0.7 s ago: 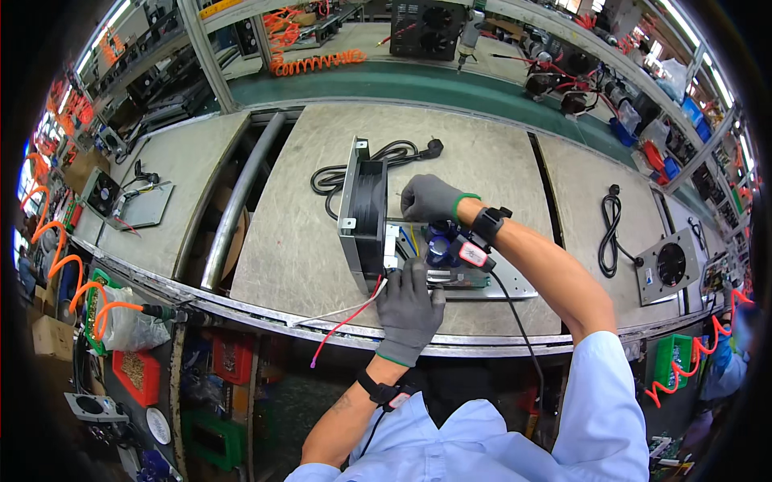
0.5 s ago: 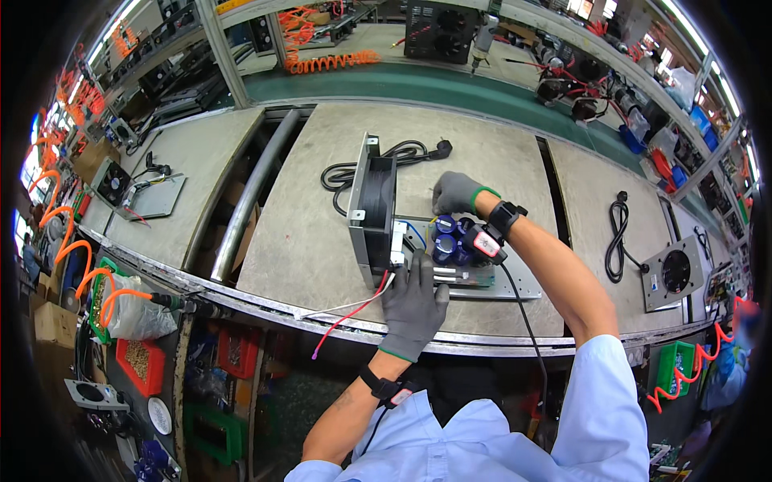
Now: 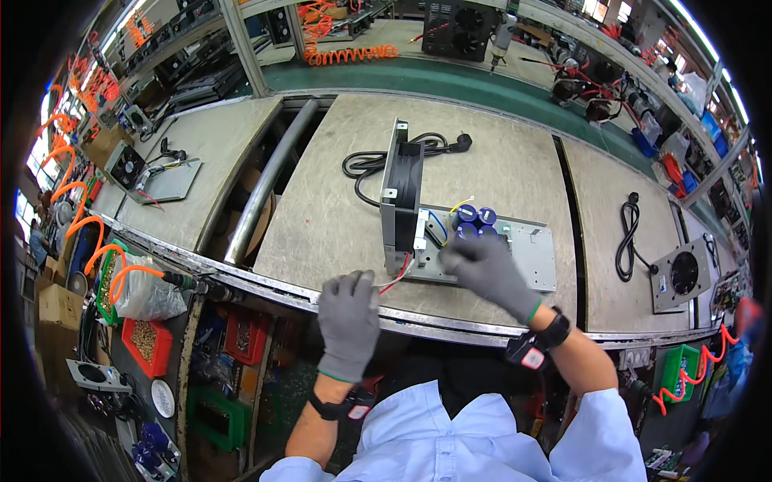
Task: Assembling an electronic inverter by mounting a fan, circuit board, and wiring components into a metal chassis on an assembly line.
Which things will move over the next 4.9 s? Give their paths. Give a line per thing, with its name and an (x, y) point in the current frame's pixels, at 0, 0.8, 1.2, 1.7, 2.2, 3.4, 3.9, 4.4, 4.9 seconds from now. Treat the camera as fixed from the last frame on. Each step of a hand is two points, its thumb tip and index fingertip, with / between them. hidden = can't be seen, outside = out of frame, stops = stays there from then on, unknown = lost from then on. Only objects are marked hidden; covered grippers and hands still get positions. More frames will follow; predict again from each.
white wire: (395, 290) (451, 284) (471, 228) (473, 220) (466, 218) (469, 220) (480, 220) stops
red wire: (388, 286) (388, 286) (388, 286) (388, 286) (388, 286) (388, 286) (460, 278) (478, 242) (485, 246)
left hand: (379, 296)/(376, 282) (459, 286)/(456, 301) (461, 252)/(451, 249) (465, 280)/(468, 265) (443, 294)/(447, 276) (387, 296)/(384, 281) (455, 288)/(454, 288) (461, 276)/(459, 251) (469, 277)/(472, 253)
right hand: (447, 255)/(445, 255) (470, 359)/(473, 361) (496, 286)/(491, 282) (492, 263)/(489, 259) (488, 261)/(491, 255) (482, 264)/(500, 266) (480, 341)/(485, 336) (513, 246)/(512, 241) (521, 247)/(518, 241)

